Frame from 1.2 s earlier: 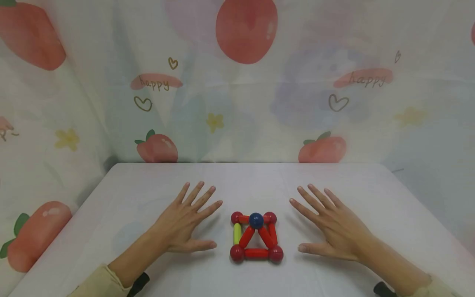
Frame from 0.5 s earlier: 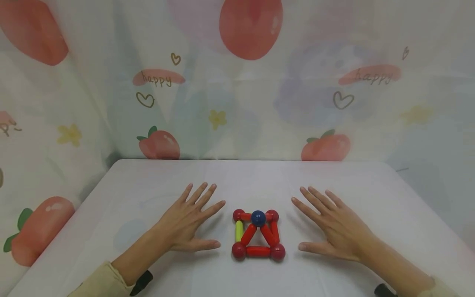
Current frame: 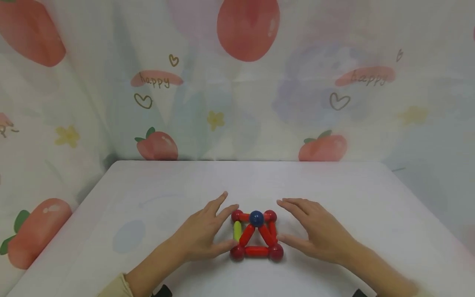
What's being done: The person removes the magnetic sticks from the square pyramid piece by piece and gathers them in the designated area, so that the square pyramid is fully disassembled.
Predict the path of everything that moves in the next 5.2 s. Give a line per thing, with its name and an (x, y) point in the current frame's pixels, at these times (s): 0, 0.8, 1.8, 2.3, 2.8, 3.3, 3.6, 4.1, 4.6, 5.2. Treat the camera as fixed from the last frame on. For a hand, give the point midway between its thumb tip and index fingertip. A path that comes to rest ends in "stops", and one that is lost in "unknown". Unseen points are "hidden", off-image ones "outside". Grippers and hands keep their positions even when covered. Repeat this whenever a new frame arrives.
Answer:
blue magnetic ball: (256, 219) (257, 219) (257, 219) (264, 213) (263, 214) (262, 216) (262, 216) (266, 218) (278, 218) (287, 220)
left hand: (246, 224) (257, 231) (257, 233) (258, 236) (256, 222) (262, 219) stops
right hand: (286, 220) (263, 223) (263, 221) (269, 216) (269, 216) (269, 217) (269, 217) (273, 220) (280, 221) (288, 224)

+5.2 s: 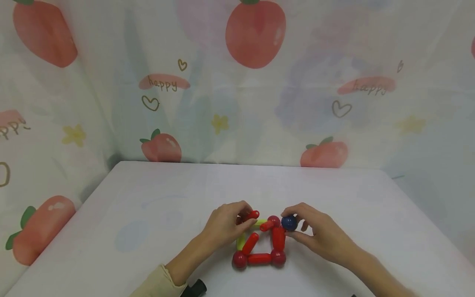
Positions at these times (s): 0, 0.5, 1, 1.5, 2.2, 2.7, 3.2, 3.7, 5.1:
blue magnetic ball: (289, 223) (296, 223) (319, 212) (342, 198) (350, 202) stops
red magnetic stick: (251, 215) (251, 216) (251, 216) (251, 215) (251, 215) (251, 215) (250, 214) (248, 211) (226, 216)
left hand: (262, 220) (262, 220) (262, 220) (262, 219) (262, 219) (262, 218) (261, 217) (259, 216) (239, 221)
right hand: (291, 227) (300, 225) (322, 214) (345, 200) (353, 200) (341, 196) (315, 204) (292, 236) (280, 262)

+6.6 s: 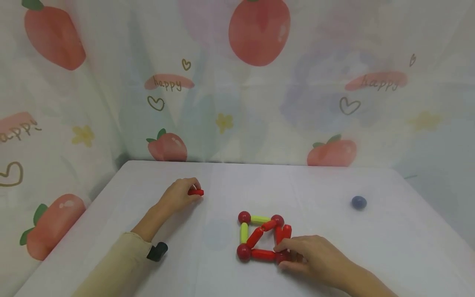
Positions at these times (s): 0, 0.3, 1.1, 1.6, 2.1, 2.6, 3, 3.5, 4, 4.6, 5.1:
red magnetic stick: (255, 238) (255, 238) (255, 238) (256, 236) (248, 234) (232, 239) (230, 240) (228, 227) (209, 214) (194, 203) (193, 204)
left hand: (208, 194) (209, 192) (215, 191) (269, 229) (264, 233) (246, 238) (244, 241) (241, 230) (222, 216) (206, 206) (214, 207)
right hand: (285, 263) (285, 263) (285, 262) (286, 259) (286, 259) (286, 259) (286, 259) (287, 259) (287, 259) (287, 260) (294, 260)

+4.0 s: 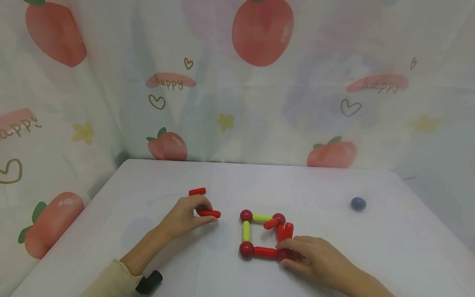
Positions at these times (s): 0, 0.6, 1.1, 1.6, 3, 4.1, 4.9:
red magnetic stick: (210, 214) (194, 203) stops
red magnetic stick: (271, 224) (271, 224) (271, 224) (269, 223) (245, 226) (221, 224) (190, 214)
dark red magnetic ball: (284, 255) (284, 255) (285, 255) (286, 251) (294, 249) stops
red and yellow magnetic square base: (263, 235) (263, 235) (263, 235) (263, 238) (266, 253) stops
left hand: (223, 216) (206, 205) (215, 206) (269, 228) (257, 228) (233, 225) (202, 216)
right hand: (287, 260) (286, 260) (294, 260) (294, 258) (300, 254) stops

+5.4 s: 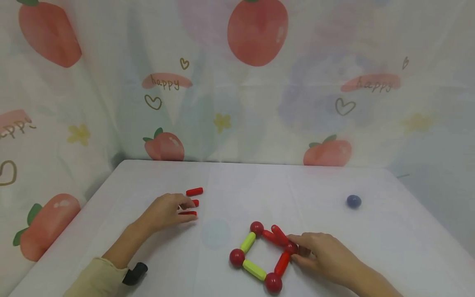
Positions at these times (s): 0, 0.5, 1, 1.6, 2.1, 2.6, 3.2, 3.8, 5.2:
red magnetic stick: (280, 234) (272, 236) (266, 239) (265, 242) (260, 229) (222, 217) (186, 222) (184, 226) (184, 225)
dark red magnetic ball: (291, 247) (283, 250) (277, 252) (275, 253) (275, 252) (275, 252) (275, 252) (275, 251) (274, 245)
red and yellow magnetic square base: (264, 253) (256, 255) (250, 256) (248, 256) stops
left hand: (204, 215) (247, 225) (270, 237) (273, 243) (270, 231) (231, 217) (197, 224) (195, 228) (263, 233)
right hand: (296, 251) (289, 252) (283, 255) (281, 256) (281, 255) (281, 256) (281, 256) (281, 255) (278, 248)

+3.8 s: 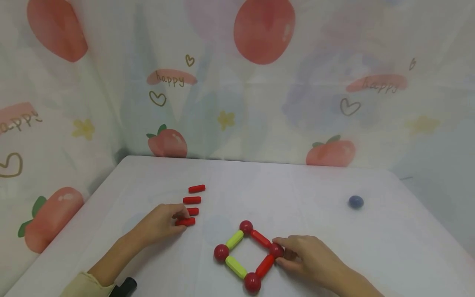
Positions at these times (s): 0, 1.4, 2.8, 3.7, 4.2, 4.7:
dark red magnetic ball: (276, 250) (276, 244) (285, 234) (337, 210) (369, 212) (370, 213)
left hand: (197, 224) (265, 231) (266, 229) (261, 234) stops
right hand: (282, 254) (279, 247) (289, 238) (340, 214) (372, 214) (376, 214)

